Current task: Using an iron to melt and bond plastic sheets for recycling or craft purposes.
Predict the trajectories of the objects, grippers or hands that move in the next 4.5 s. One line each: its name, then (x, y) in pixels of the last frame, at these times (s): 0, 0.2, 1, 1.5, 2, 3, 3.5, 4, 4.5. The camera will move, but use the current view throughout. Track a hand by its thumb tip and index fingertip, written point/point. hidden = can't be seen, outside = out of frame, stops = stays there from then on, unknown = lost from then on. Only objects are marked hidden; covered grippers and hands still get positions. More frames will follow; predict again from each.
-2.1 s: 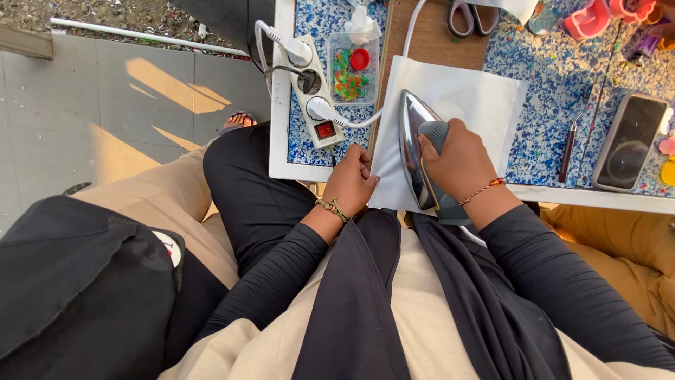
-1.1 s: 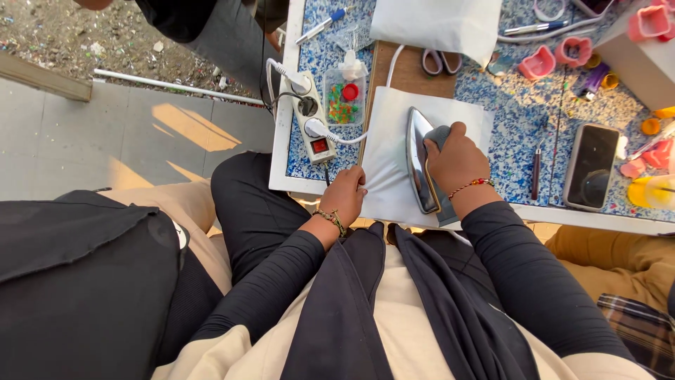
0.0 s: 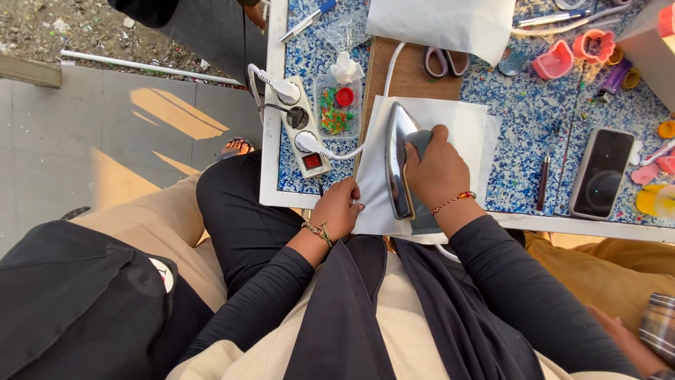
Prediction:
grey clothes iron: (413, 167) (412, 156) (425, 190) (444, 174) (398, 182) (404, 184) (407, 179) (440, 183) (405, 201)
left hand: (362, 207)/(354, 196) (361, 205)/(356, 193) (352, 220)/(355, 188) (359, 222)/(350, 184) (361, 219)/(359, 190) (363, 216)/(356, 173) stops
right hand: (408, 147)/(434, 138) (410, 133)/(435, 123) (421, 169)/(445, 160) (446, 151)/(477, 141) (391, 171)/(416, 161) (401, 180)/(426, 168) (405, 164)/(429, 153) (438, 166)/(468, 155) (403, 190)/(427, 180)

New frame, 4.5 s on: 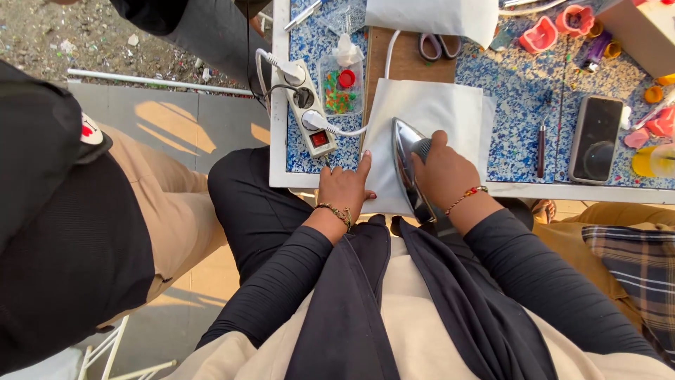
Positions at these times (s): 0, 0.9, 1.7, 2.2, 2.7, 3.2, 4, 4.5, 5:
grey clothes iron: (418, 171) (427, 154) (445, 158) (413, 136) (405, 147) (414, 160) (516, 147) (531, 148) (419, 149)
white parchment paper sheet: (430, 125) (430, 125) (430, 125) (430, 125) (430, 125) (430, 125) (428, 153) (434, 136) (426, 128)
left hand: (373, 197)/(366, 153) (374, 196)/(366, 153) (368, 199)/(361, 156) (367, 191)/(360, 150) (364, 189)/(358, 147) (365, 190)/(357, 148) (389, 102)/(389, 69) (424, 73)/(427, 49) (378, 181)/(377, 153)
right hand: (415, 159)/(439, 148) (425, 136)/(452, 124) (441, 137)/(468, 128) (410, 116)/(437, 105) (403, 134)/(428, 124) (410, 153)/(431, 136) (520, 141)/(553, 129) (529, 144)/(561, 130) (414, 130)/(434, 124)

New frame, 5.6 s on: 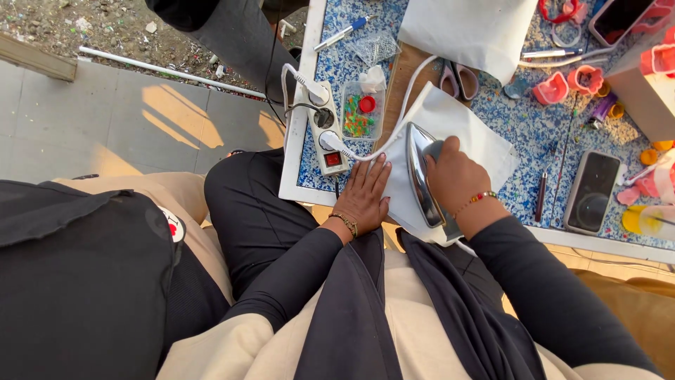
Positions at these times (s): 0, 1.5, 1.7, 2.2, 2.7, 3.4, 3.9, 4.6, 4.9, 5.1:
grey clothes iron: (430, 177) (455, 174) (471, 176) (432, 160) (428, 146) (428, 135) (429, 141) (465, 178) (425, 179) (419, 179)
left hand: (386, 198)/(386, 162) (385, 197)/(386, 162) (385, 197)/(385, 163) (394, 201)/(383, 160) (393, 201)/(385, 160) (391, 199)/(384, 158) (390, 202)/(383, 162) (385, 211)/(376, 172) stops
right hand: (427, 160)/(451, 154) (462, 160)/(491, 156) (476, 157)/(505, 149) (430, 143)/(456, 140) (428, 132)/(453, 130) (427, 120)/(454, 115) (430, 123)/(455, 118) (466, 155)/(491, 151) (420, 157)/(442, 154) (417, 158)/(440, 155)

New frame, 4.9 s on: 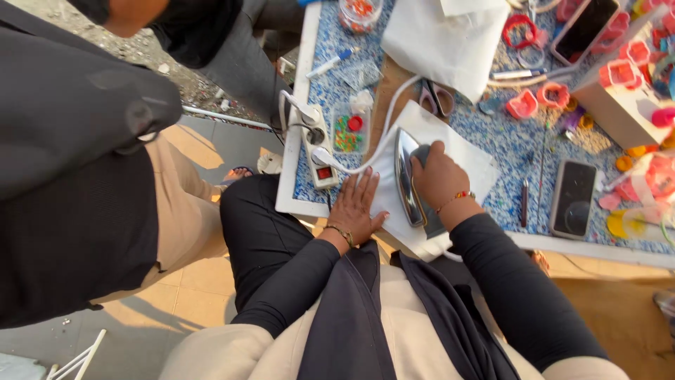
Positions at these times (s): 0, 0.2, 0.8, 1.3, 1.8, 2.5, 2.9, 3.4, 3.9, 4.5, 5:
grey clothes iron: (419, 182) (413, 182) (398, 164) (399, 158) (406, 149) (419, 189) (453, 202) (427, 185) (439, 196) (428, 191) (428, 184)
left hand: (386, 215)/(375, 176) (385, 218)/(376, 179) (484, 183)/(467, 183) (472, 169)/(449, 183) (481, 168)/(462, 181) (381, 208)/(381, 180) (370, 211)/(372, 177) (385, 229)/(387, 191) stops
right hand: (413, 160)/(435, 157) (410, 162)/(432, 159) (406, 166)/(424, 163) (399, 169)/(421, 170) (403, 169)/(429, 169) (418, 172)/(438, 169) (454, 183)/(474, 179) (427, 169)/(446, 165) (439, 182)/(456, 176) (427, 177)/(443, 172) (426, 168)/(445, 163)

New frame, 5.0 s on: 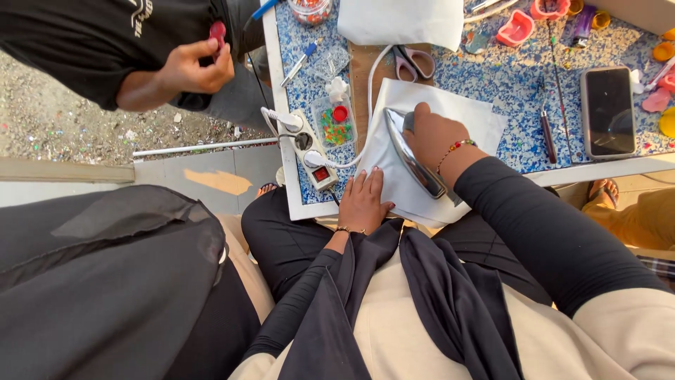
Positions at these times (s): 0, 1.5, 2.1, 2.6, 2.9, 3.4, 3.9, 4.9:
grey clothes iron: (416, 151) (422, 138) (501, 97) (522, 67) stops
white parchment paper sheet: (424, 148) (424, 148) (424, 148) (424, 148) (424, 148) (404, 142) (394, 124) (383, 113)
palette knife with dark wooden handle: (547, 131) (547, 131) (547, 131) (547, 131) (547, 131) (547, 131) (547, 131) (444, 195)
left hand: (392, 207)/(379, 169) (394, 209)/(378, 170) (388, 208)/(373, 171) (382, 207)/(375, 173) (384, 199)/(384, 169) (421, 207)/(420, 184) (396, 146)/(390, 147) (376, 127)/(373, 122)
right hand: (406, 136)/(425, 124) (414, 125)/(438, 112) (508, 91)/(539, 81) (532, 85)/(558, 79) (517, 109)/(568, 82) (449, 190)/(455, 194) (501, 154)/(508, 146) (454, 195)/(449, 171)

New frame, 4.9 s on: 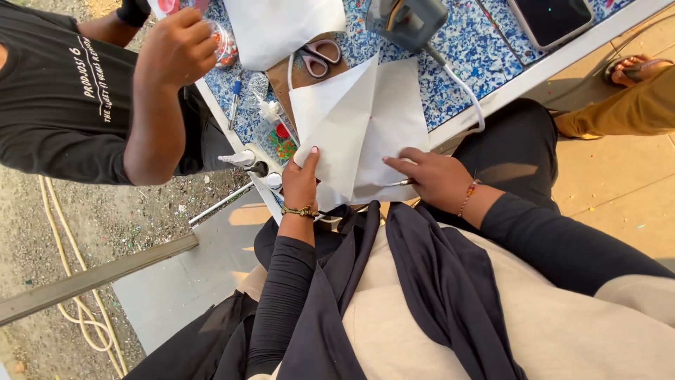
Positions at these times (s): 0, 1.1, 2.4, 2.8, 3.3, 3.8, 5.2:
white parchment paper sheet: (335, 125) (325, 144) (323, 141) (322, 142) (322, 141) (319, 144) (327, 141)
palette knife with dark wooden handle: (399, 183) (375, 162) (378, 179) (382, 175) (382, 173) (379, 173) (384, 171)
left hand: (314, 151)/(314, 145) (304, 160)/(302, 158) (302, 161)/(299, 159) (299, 162)/(298, 159) (300, 164)/(299, 163) (298, 164)/(296, 161) (305, 148)/(304, 145)
right hand: (410, 177)/(392, 159) (411, 163)/(385, 146) (401, 178)/(385, 155) (403, 184)/(389, 159) (419, 177)/(393, 160) (416, 175)/(387, 159) (422, 181)/(400, 159)

